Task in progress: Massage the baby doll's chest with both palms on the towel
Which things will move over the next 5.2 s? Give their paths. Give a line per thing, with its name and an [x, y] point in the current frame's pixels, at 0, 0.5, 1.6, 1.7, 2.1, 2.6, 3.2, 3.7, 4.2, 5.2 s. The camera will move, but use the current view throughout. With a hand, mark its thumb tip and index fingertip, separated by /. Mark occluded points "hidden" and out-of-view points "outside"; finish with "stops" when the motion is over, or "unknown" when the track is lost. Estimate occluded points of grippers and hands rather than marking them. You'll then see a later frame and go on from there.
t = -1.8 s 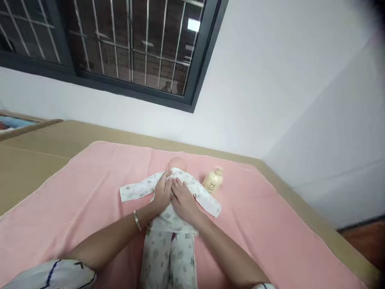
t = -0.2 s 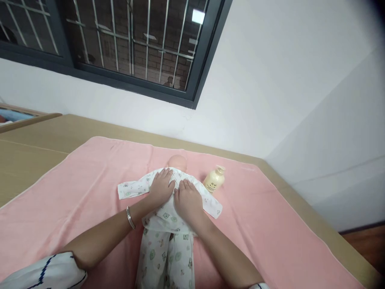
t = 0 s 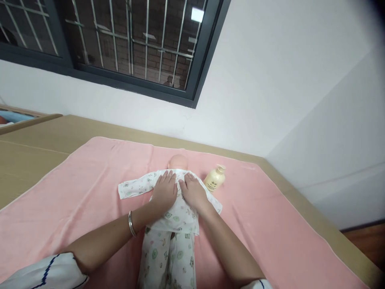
left hand: [175, 184]/[177, 174] [174, 178]/[174, 170] [172, 178]/[173, 171] [171, 176]/[172, 170] [174, 180]/[174, 173] [174, 177]/[172, 170] [174, 180]/[174, 172] [174, 182]/[174, 174] [174, 179]/[173, 172] [174, 177]/[175, 171]
right hand: [181, 179]/[183, 175] [179, 180]/[181, 171] [177, 184]/[179, 176] [175, 187]/[175, 178] [178, 180]/[181, 172] [180, 176]/[182, 169] [181, 178]/[182, 170] [180, 178]/[181, 172] stops

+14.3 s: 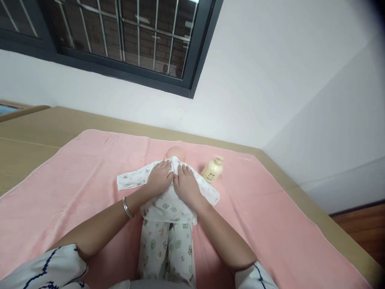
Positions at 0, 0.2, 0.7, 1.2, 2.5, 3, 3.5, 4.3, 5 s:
left hand: [171, 171]/[173, 164] [170, 170]/[172, 163] [168, 167]/[170, 160] [173, 152]/[176, 148] [172, 158]/[186, 154] unknown
right hand: [175, 174]/[178, 165] [174, 176]/[178, 165] [173, 175]/[174, 162] [182, 173]/[179, 161] [165, 202]/[174, 167] [172, 227]/[190, 184] [156, 236]/[156, 201] [172, 176]/[175, 164] [177, 176]/[177, 168]

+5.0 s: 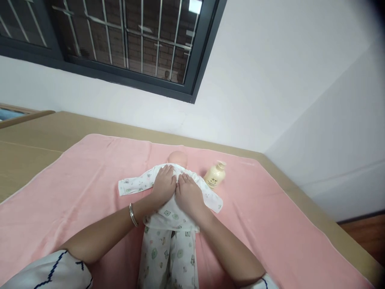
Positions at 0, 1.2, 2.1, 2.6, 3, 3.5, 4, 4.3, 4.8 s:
right hand: [179, 182]/[179, 174] [179, 181]/[182, 171] [179, 181]/[181, 172] [181, 177]/[182, 169] [182, 175]/[181, 167] [181, 178]/[181, 169] [182, 175]/[184, 167] [177, 186]/[178, 174] [177, 187]/[179, 175]

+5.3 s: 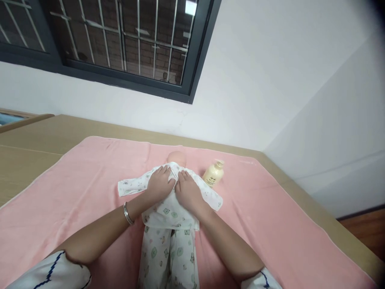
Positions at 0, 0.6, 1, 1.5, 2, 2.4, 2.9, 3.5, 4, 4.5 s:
left hand: [171, 179]/[172, 169] [172, 178]/[172, 168] [173, 179]/[172, 170] [175, 184]/[176, 174] [172, 178]/[172, 169] [173, 177]/[174, 169] [174, 180]/[176, 172] [173, 179]/[173, 169] [172, 178]/[170, 167] [187, 181]/[193, 179]
right hand: [179, 181]/[179, 171] [178, 178]/[180, 166] [178, 177]/[180, 167] [179, 177]/[179, 167] [177, 179]/[176, 171] [178, 182]/[176, 174] [180, 178]/[179, 171] [180, 175]/[181, 164] [178, 177]/[177, 167] [199, 167]/[198, 154]

